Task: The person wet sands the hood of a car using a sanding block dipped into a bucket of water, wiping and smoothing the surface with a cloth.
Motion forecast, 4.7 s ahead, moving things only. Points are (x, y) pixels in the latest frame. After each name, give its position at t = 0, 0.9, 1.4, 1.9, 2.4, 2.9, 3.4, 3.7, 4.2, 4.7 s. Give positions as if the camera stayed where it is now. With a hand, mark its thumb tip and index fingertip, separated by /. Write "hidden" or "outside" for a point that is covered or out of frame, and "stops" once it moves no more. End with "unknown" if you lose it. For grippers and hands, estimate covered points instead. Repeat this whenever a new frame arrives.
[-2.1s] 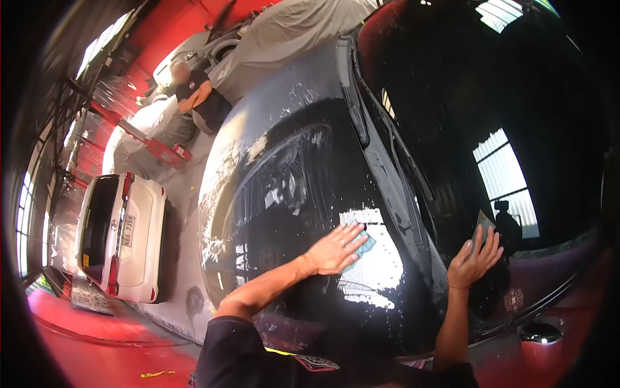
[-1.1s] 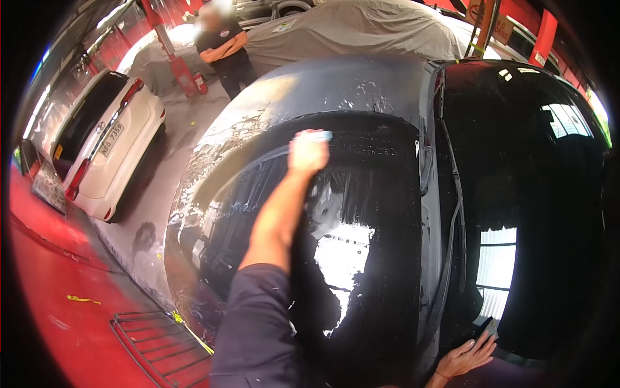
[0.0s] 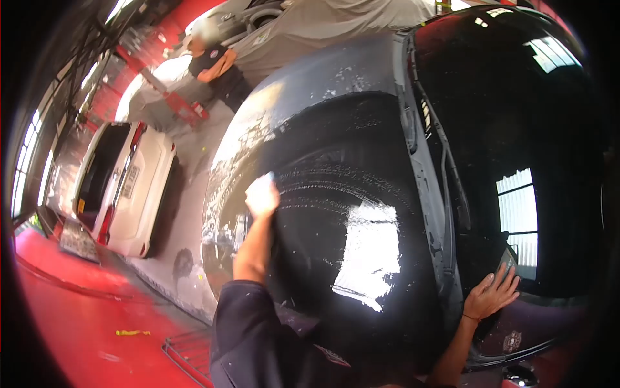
light blue cloth: (264, 182) (291, 283) (289, 285) (288, 290) (289, 292) (286, 292) (279, 293) (278, 291) (280, 287) outside
gray sandpaper pad: (508, 261) hidden hidden hidden hidden hidden hidden hidden hidden outside
left hand: (271, 188)/(267, 185) (297, 291)/(290, 272) (294, 299)/(290, 275) (292, 299)/(287, 277) (293, 300)/(288, 280) (292, 300)/(293, 284) (285, 305)/(284, 286) (286, 303)/(280, 282) (278, 291)/(281, 279) outside
right hand: (493, 275)/(506, 263) (458, 372)/(486, 365) outside outside outside outside outside outside outside outside

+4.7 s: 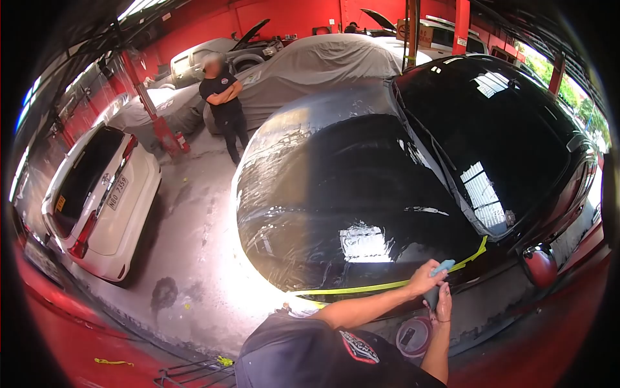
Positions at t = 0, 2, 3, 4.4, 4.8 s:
light blue cloth: (443, 267) (412, 342) (392, 215) (295, 217) (295, 217)
gray sandpaper pad: (432, 296) hidden hidden (370, 200) (403, 208)
left hand: (444, 269)/(438, 268) (400, 226)/(400, 213) (395, 234)/(371, 209) (307, 222)/(296, 212) (307, 225)/(295, 215)
right hand: (444, 284)/(436, 283) (418, 338)/(416, 339) (400, 214)/(399, 215) (373, 217)/(365, 202) (399, 223)/(390, 208)

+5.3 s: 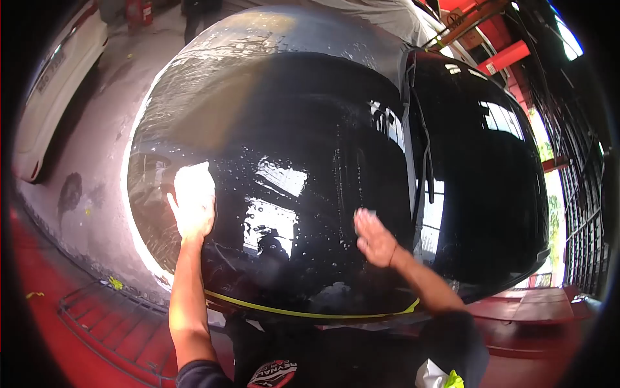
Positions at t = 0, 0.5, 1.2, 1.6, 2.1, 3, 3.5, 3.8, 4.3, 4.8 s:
gray sandpaper pad: (366, 216) (383, 178) (349, 206) (332, 179) (314, 183) (293, 113) (271, 112) (258, 126) (234, 131) (221, 178)
left hand: (210, 192)/(196, 171) (208, 194)/(194, 173) (208, 191)/(194, 170) (209, 193)/(193, 173) (208, 195)/(191, 176) (211, 195)/(195, 182) (209, 196)/(196, 184) (208, 197)/(198, 181) (209, 195)/(196, 174) (206, 195)/(194, 177)
right hand: (357, 232)/(358, 206) (373, 195)/(376, 173) (348, 220)/(345, 196) (328, 204)/(325, 178) (312, 197)/(308, 172) (281, 139)/(283, 118) (258, 137)/(260, 116) (251, 152)/(249, 131) (225, 160)/(226, 139) (215, 187)/(213, 168)

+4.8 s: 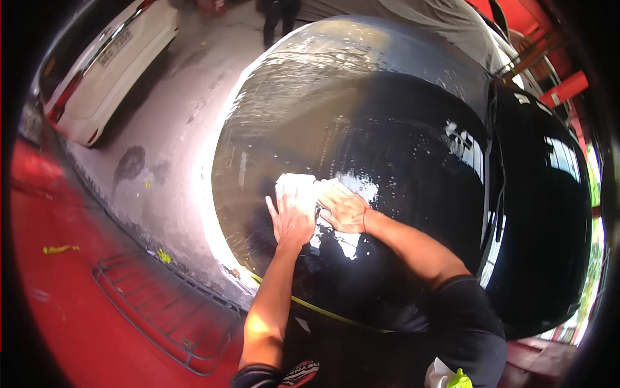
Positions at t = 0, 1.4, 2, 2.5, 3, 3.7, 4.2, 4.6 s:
gray sandpaper pad: (328, 192) (416, 149) (420, 189) (436, 224) (459, 230) (482, 172) (468, 215) (452, 220)
right hand: (322, 200)/(320, 180) (402, 169)/(403, 149) (408, 212)/(410, 189) (431, 235)/(432, 211) (454, 240)/(458, 218) (472, 176)/(479, 167) (453, 231)/(461, 211) (441, 238)/(446, 216)

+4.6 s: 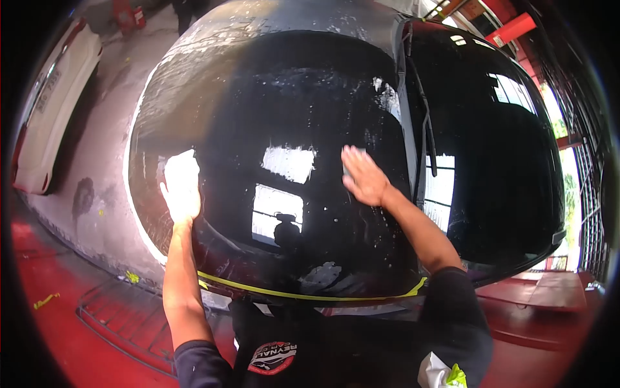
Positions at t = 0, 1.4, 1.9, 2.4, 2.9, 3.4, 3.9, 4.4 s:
light blue cloth: (182, 165) (149, 160) (146, 153) (143, 153) (139, 160) (133, 163) (139, 157) (142, 160)
gray sandpaper pad: (354, 158) (255, 75) (204, 83) (176, 120) (158, 148) (161, 114) (189, 75) (233, 75)
left hand: (194, 178)/(186, 162) (163, 162)/(151, 152) (156, 156)/(144, 148) (150, 157)/(141, 150) (147, 168)/(136, 158) (140, 166)/(130, 161) (152, 153)/(137, 155) (154, 154)/(139, 157)
right hand: (345, 181)/(346, 156) (239, 93)/(247, 77) (195, 108)/(200, 94) (173, 140)/(173, 122) (159, 154)/(153, 137) (157, 126)/(158, 110) (175, 96)/(182, 80) (213, 89)/(225, 75)

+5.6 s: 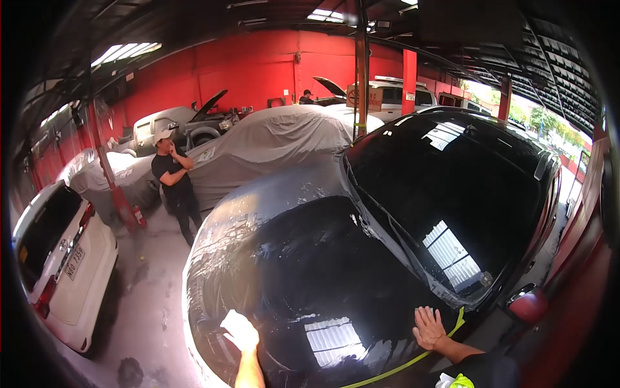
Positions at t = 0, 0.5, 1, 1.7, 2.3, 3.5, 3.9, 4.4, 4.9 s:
light blue cloth: (234, 322) (388, 283) (392, 287) (392, 287) (392, 287) (392, 287) (392, 287) (392, 281) (307, 322)
left hand: (248, 325)/(234, 315) (396, 294)/(388, 280) (346, 324)/(322, 316) (375, 325)/(355, 313) (295, 346)/(272, 346) (348, 328)/(329, 318) (360, 335)/(347, 323) (403, 286)/(389, 273) (320, 326)/(301, 316)

